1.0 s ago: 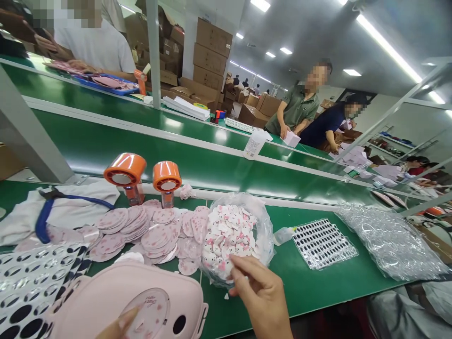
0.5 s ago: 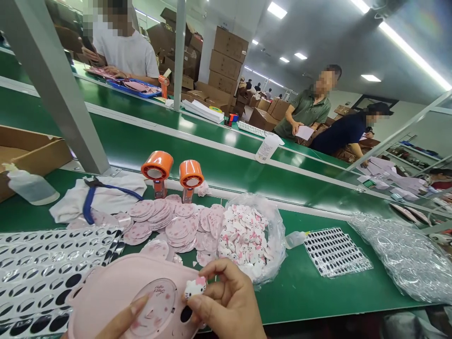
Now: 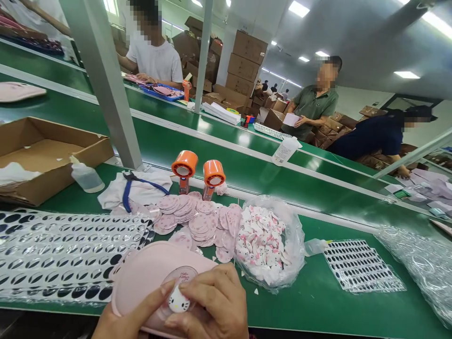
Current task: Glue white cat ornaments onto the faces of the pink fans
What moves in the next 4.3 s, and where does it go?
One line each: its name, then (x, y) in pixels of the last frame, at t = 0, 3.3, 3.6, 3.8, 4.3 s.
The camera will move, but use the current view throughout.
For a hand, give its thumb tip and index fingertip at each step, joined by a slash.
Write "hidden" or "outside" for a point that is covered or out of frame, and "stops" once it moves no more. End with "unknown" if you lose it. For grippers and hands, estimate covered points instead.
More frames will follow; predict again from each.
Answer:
pink oval plastic fan face: (166, 285) (59, 109) stops
white cat ornament: hidden (191, 288) (167, 303) (161, 301) (154, 300)
right hand: (169, 322)/(180, 294) (187, 310)/(190, 283) (168, 322)/(164, 295) (166, 316)/(158, 296) (165, 305)/(155, 290)

